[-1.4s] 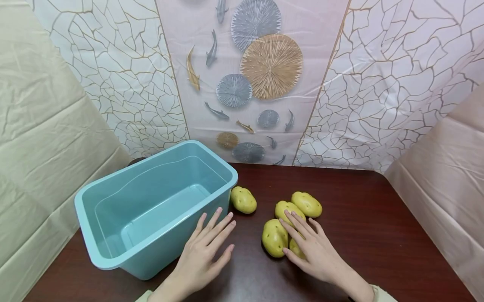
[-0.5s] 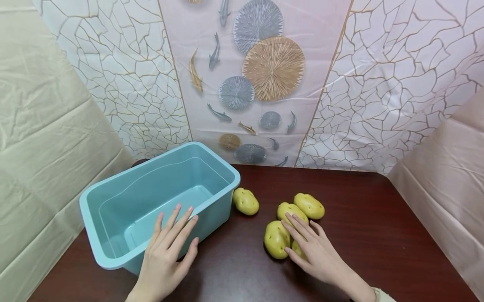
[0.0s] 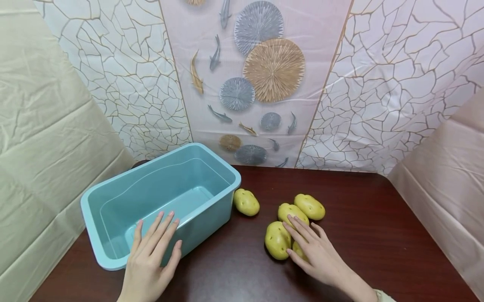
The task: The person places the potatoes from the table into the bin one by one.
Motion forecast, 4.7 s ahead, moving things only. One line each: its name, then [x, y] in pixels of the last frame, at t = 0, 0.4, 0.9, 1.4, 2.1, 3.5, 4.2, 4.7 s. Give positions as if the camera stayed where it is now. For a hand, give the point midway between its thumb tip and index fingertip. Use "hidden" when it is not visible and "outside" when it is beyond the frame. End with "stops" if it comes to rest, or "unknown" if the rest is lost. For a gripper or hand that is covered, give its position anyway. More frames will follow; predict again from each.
left hand: [184, 229] [168, 229] [147, 228] [141, 232] stops
right hand: [289, 234] [290, 235] [287, 236] [284, 239] [280, 239] [274, 244] stops

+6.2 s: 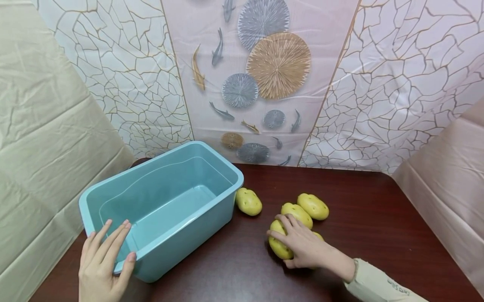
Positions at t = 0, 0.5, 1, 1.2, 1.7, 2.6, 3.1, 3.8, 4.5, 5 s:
yellow potato: [281, 239] [281, 236] [280, 234] [279, 233] [275, 227] [269, 218] [264, 213] [256, 206] [245, 198] [236, 194]
right hand: [280, 246] [279, 243] [277, 241] [276, 240] [272, 232] [265, 225] [259, 220] [252, 213] [241, 206] [231, 203]

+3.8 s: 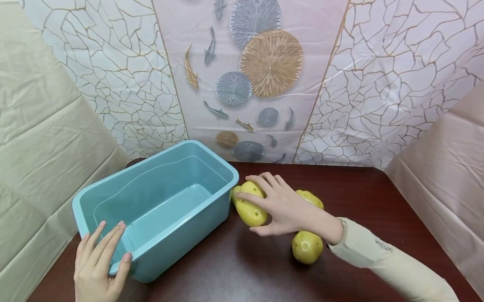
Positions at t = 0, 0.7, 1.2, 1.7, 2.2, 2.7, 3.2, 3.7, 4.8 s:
yellow potato: [251, 204] [240, 196] [231, 193] [221, 189] [209, 186] [201, 183] [192, 180] [187, 179] [182, 176]
right hand: [247, 211] [236, 205] [226, 202] [216, 199] [205, 197] [198, 196] [188, 192] [185, 190] [179, 187]

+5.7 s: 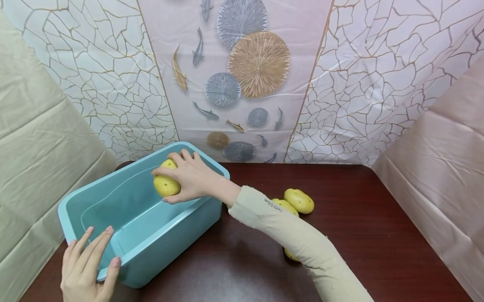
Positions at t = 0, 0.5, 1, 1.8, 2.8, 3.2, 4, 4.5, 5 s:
yellow potato: [167, 179] [166, 180] [168, 216] hidden hidden hidden hidden hidden hidden
right hand: [165, 188] [165, 189] [166, 186] [173, 185] [187, 184] [191, 183] [201, 189] [207, 191] [213, 195]

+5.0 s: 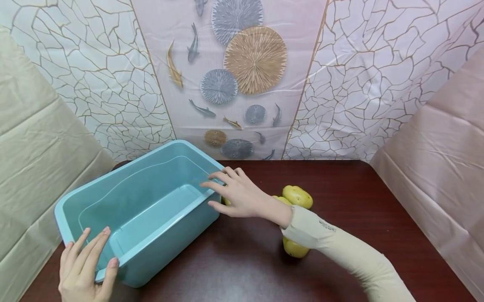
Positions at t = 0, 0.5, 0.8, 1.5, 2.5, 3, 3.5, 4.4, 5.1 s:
right hand: [210, 194] [214, 197] [217, 198] [225, 199] [236, 199] [243, 204] [251, 209] [263, 219] [270, 227]

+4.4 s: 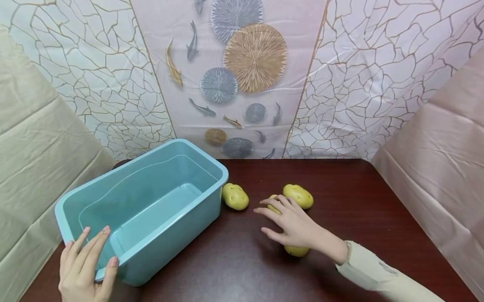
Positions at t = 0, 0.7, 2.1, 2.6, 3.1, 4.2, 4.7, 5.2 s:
right hand: [263, 218] [270, 226] [285, 238] [287, 240] [289, 242] stops

